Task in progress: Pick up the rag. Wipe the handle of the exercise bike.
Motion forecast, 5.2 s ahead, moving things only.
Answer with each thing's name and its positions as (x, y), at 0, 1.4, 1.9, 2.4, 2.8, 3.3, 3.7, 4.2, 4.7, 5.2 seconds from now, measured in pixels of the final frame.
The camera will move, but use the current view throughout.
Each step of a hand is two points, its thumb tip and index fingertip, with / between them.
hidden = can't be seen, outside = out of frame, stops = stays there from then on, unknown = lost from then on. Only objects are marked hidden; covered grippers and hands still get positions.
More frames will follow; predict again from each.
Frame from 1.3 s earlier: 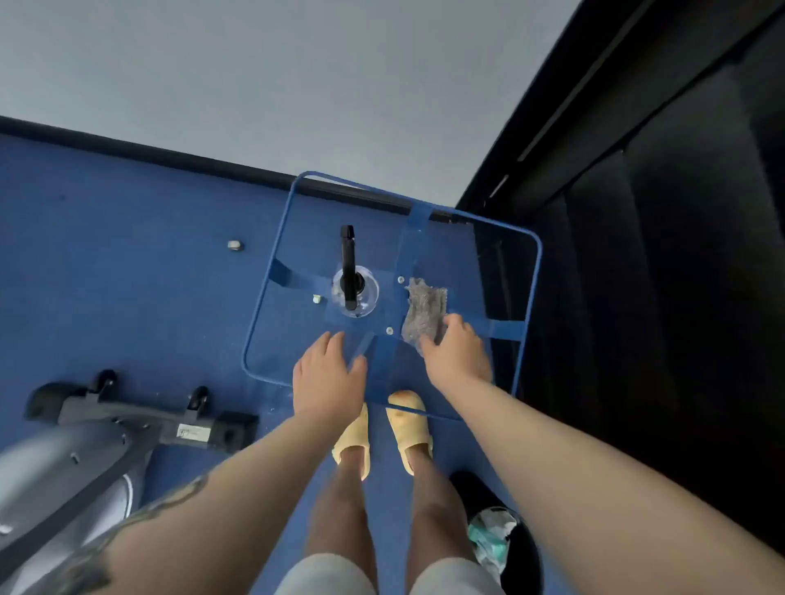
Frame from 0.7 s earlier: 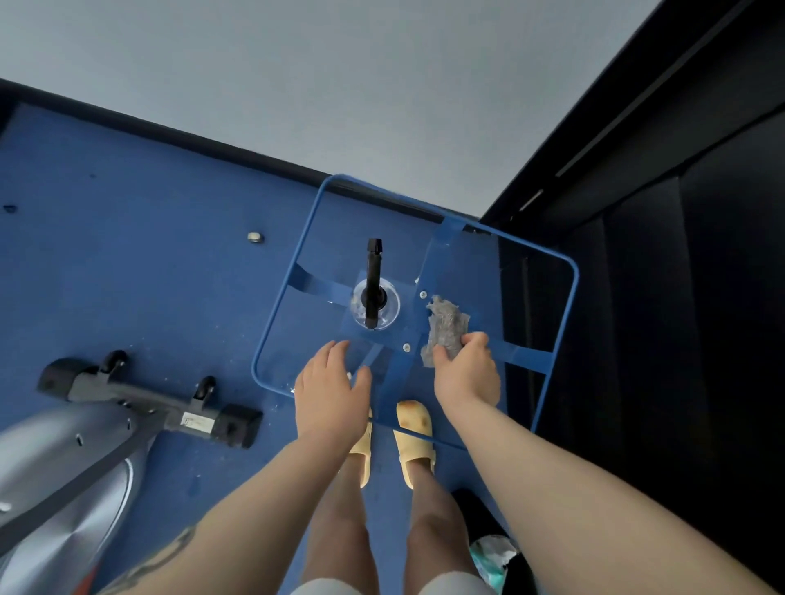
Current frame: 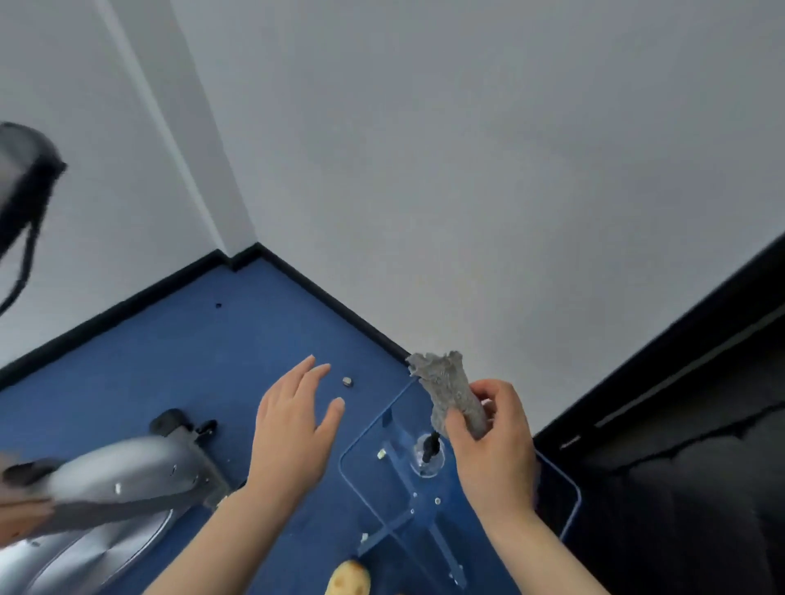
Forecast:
gray rag: (450, 393) outside outside outside outside outside outside outside outside outside
left hand: (337, 399)/(327, 366) outside outside outside outside outside outside outside outside outside
right hand: (449, 411)/(464, 395) outside outside outside outside outside outside outside outside outside

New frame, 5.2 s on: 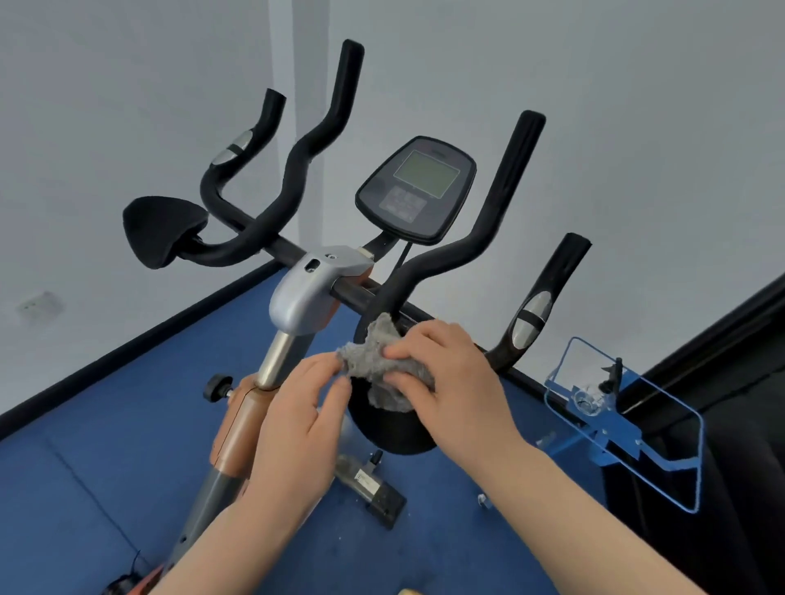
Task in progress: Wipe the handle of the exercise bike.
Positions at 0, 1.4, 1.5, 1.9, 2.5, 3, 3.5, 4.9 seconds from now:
gray rag: (383, 362) (443, 346) (426, 332) (483, 356) (532, 296) (573, 229) (572, 250) (428, 346)
left hand: (346, 375)/(373, 372) (401, 351)/(401, 316) (404, 336)/(407, 305) (429, 334)/(436, 307) (471, 334)/(487, 326) (467, 335)/(481, 324) (462, 333)/(475, 322) (365, 342)/(355, 327)
right hand: (393, 369)/(391, 353) (445, 353)/(447, 346) (418, 326)/(432, 339) (507, 354)/(493, 339) (535, 301)/(531, 288) (591, 222)/(580, 233) (584, 243)/(579, 241) (411, 333)/(446, 337)

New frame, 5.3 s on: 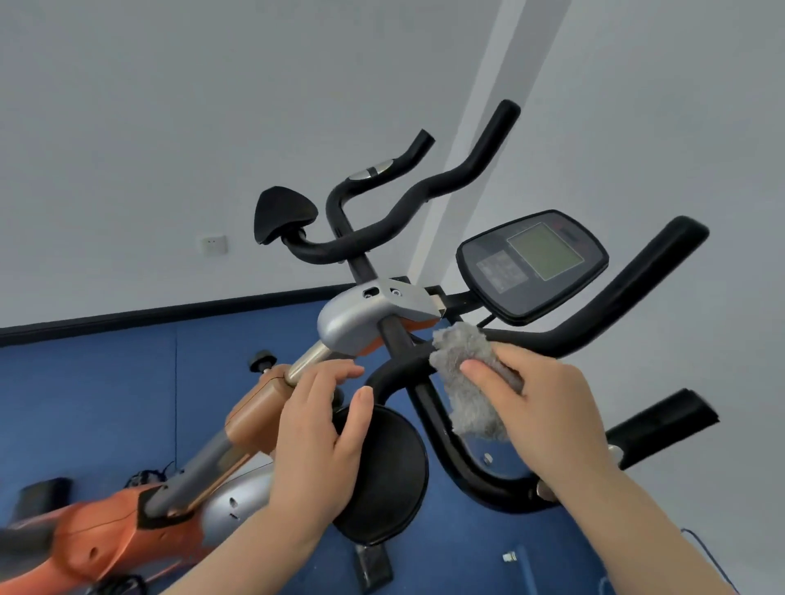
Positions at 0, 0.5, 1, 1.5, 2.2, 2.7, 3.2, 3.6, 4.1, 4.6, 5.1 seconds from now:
gray rag: (470, 379) (415, 368) (463, 352) (535, 340) (507, 342) (684, 210) (663, 241) (649, 250) (598, 311) (588, 315) (701, 239)
left hand: (363, 387)/(368, 370) (327, 386)/(340, 376) (355, 373)/(358, 355) (408, 360)/(419, 344) (473, 322)/(492, 305) (506, 340)/(514, 324) (505, 341)/(517, 324) (508, 340)/(519, 325) (508, 340)/(516, 323) (505, 341)/(515, 325) (501, 335)/(514, 323)
right hand: (465, 358)/(475, 379) (418, 355)/(417, 350) (452, 337)/(442, 329) (519, 317)/(529, 327) (504, 366)/(514, 349) (723, 203)/(709, 181) (650, 272)/(640, 241) (662, 263)/(652, 246) (575, 307)/(593, 282) (587, 320)/(575, 299) (720, 236)/(730, 190)

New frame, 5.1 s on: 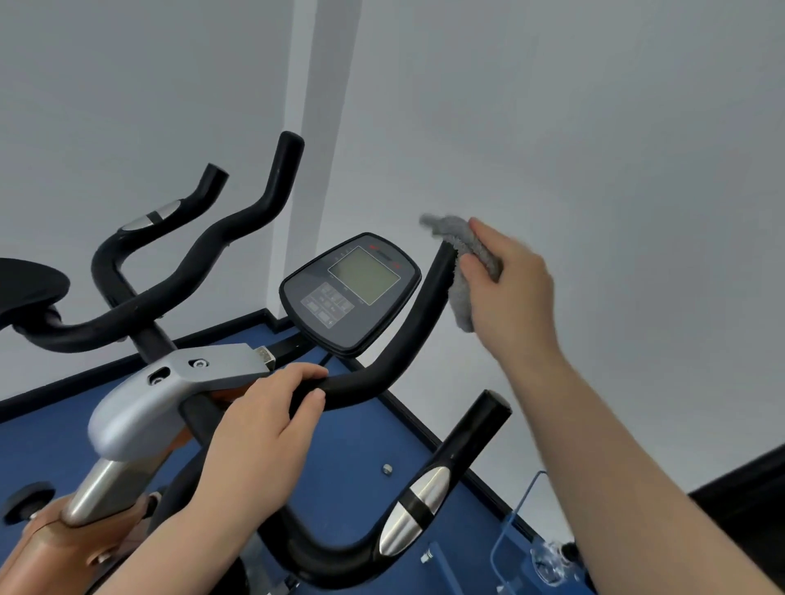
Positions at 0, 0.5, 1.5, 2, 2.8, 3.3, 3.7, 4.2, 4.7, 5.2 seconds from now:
gray rag: (464, 256) (457, 252) (234, 433) (234, 495) (182, 429) (181, 440) outside hidden hidden hidden
left hand: (317, 389)/(330, 370) (318, 388)/(329, 370) (135, 498)/(146, 482) (117, 505)/(136, 503) (121, 506)/(164, 494) (126, 513)/(165, 505) outside unknown
right hand: (474, 253)/(473, 212) (464, 257)/(451, 221) (239, 434)/(211, 405) (261, 477)/(219, 470) (192, 433)/(164, 435) (190, 432)/(162, 427) outside unknown

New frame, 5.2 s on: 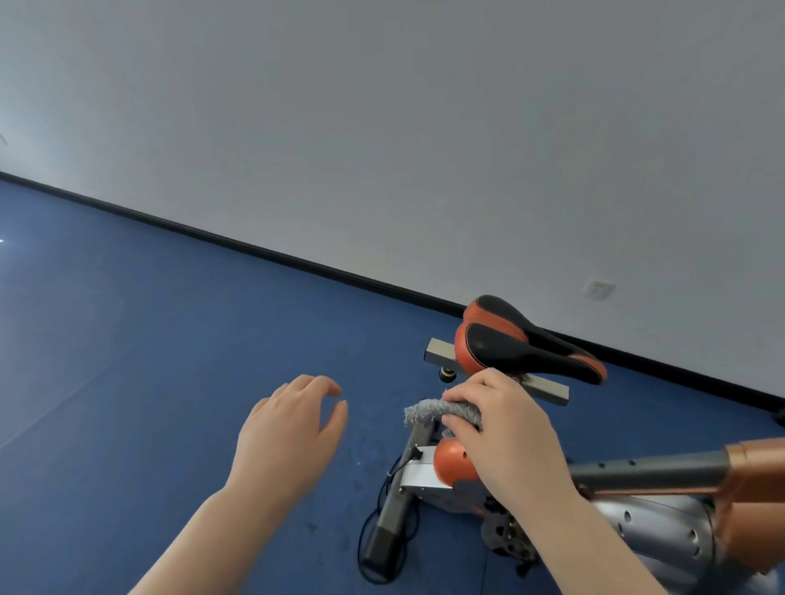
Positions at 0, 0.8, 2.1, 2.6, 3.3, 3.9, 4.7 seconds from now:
gray rag: (443, 412) (354, 227) (531, 173) (636, 206) outside outside outside
left hand: (339, 395)/(339, 388) (299, 207)/(305, 209) (524, 158)/(531, 165) (636, 186)/(643, 195) outside outside outside
right hand: (442, 418)/(441, 404) (356, 227)/(356, 222) (532, 173)/(536, 171) (635, 208)/(639, 205) outside outside outside

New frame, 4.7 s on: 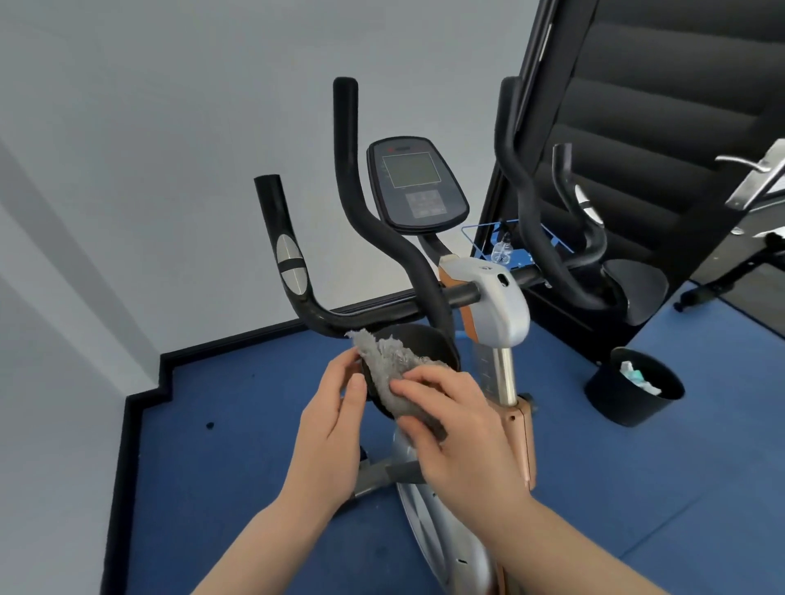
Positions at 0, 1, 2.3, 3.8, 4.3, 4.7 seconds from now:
gray rag: (395, 372) (409, 339) (449, 313) (430, 273) (421, 253) (400, 234)
left hand: (360, 375)/(377, 349) (373, 373)/(376, 341) (398, 315)/(400, 304) (407, 287)/(402, 286) (391, 285)/(398, 287) (389, 278)/(395, 275)
right hand: (406, 418)/(390, 384) (446, 363)/(420, 333) (441, 334)/(447, 314) (423, 288)/(424, 265) (421, 268)/(419, 251) (403, 246)/(399, 232)

